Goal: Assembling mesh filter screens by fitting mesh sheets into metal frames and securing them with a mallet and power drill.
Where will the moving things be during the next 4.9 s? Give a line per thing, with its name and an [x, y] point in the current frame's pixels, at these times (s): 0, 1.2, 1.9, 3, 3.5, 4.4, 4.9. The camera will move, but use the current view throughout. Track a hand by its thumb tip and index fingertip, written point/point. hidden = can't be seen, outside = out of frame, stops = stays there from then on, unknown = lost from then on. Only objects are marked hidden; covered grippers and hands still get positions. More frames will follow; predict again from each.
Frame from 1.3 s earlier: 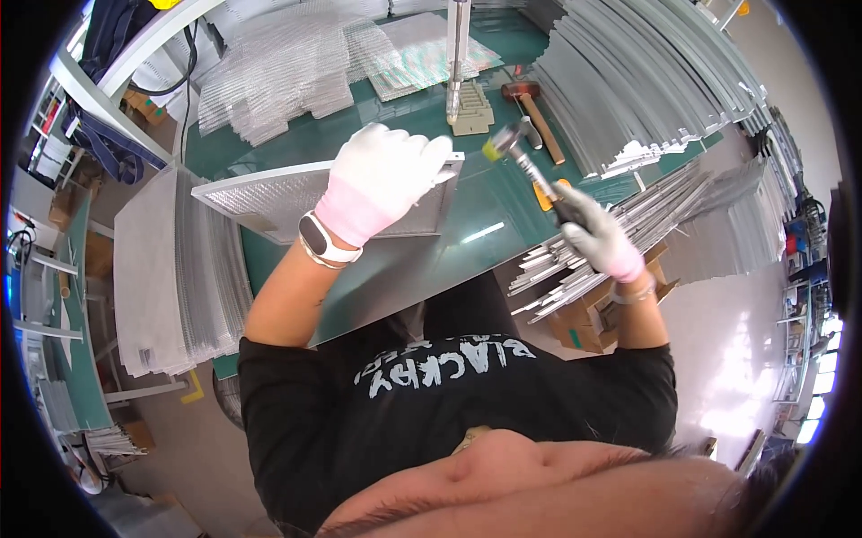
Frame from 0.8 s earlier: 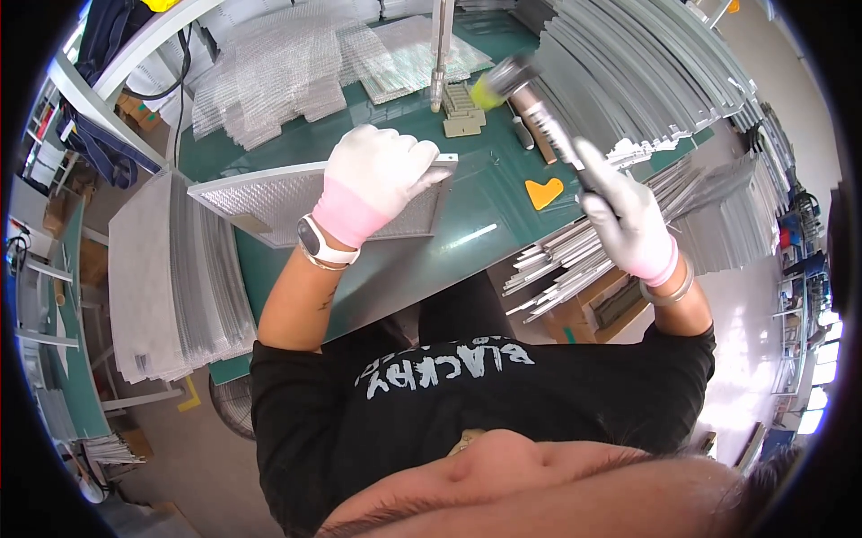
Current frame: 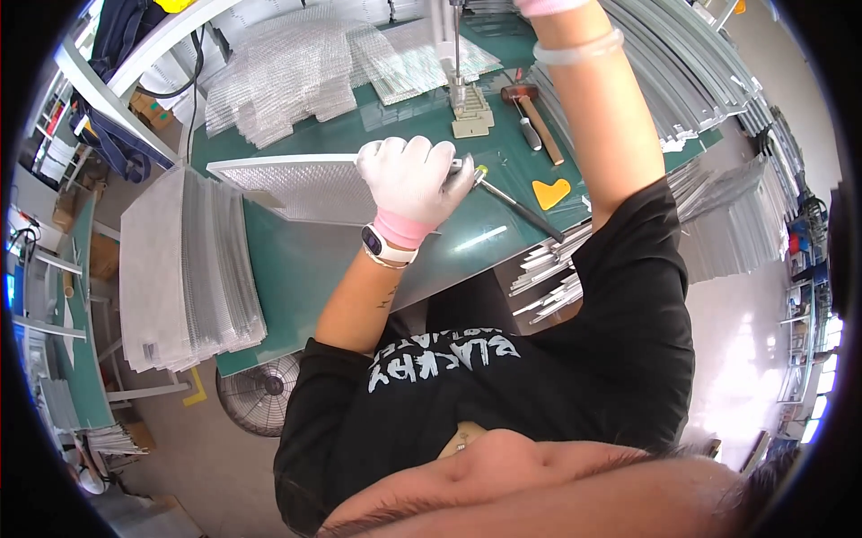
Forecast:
metal-framed mesh filter screen: [334, 190] [327, 174] [324, 178] [331, 179] stops
orange power drill with gray screw feeder: [448, 30] [442, 32] [454, 61] [497, 126] [489, 146] [497, 122] [500, 124]
left hand: [463, 159]/[445, 166] [456, 166]/[451, 148] [435, 175]/[438, 156] [419, 173]/[399, 121] [425, 154]/[403, 107] [386, 115]/[378, 50] [422, 126]/[391, 58]
right hand: outside outside [523, 22]/outside [505, 127]/[506, 69] [503, 137]/[507, 91] [521, 119]/[518, 69] [538, 72]/[519, 41]

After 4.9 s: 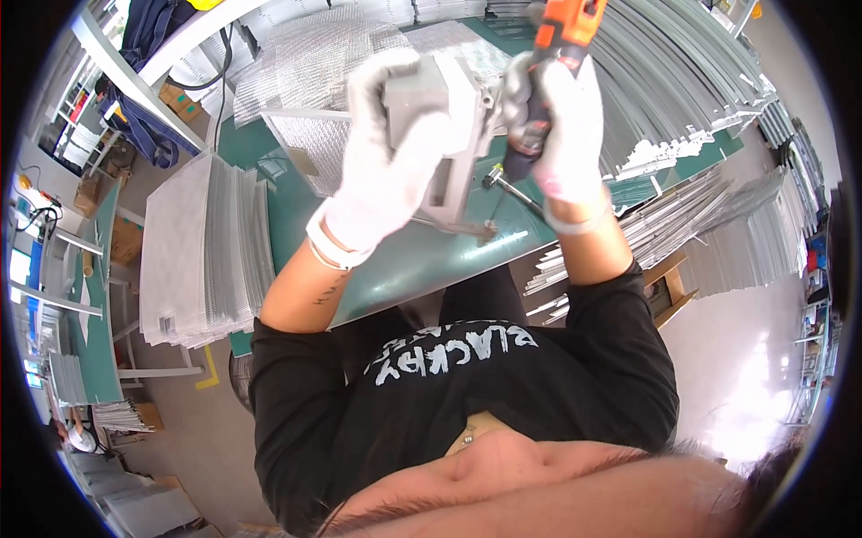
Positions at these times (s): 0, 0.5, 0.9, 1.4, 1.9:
orange power drill with gray screw feeder: [505, 114] [489, 116] [492, 115] [501, 121] [522, 136]
left hand: [433, 114]/[405, 53] [397, 104]/[378, 48] [399, 110]/[372, 52] [415, 141]/[390, 80] [425, 234]/[430, 158]
right hand: [539, 66]/[525, 38] [516, 86]/[506, 43] [508, 99]/[503, 63] [529, 85]/[516, 58] [576, 116]/[494, 75]

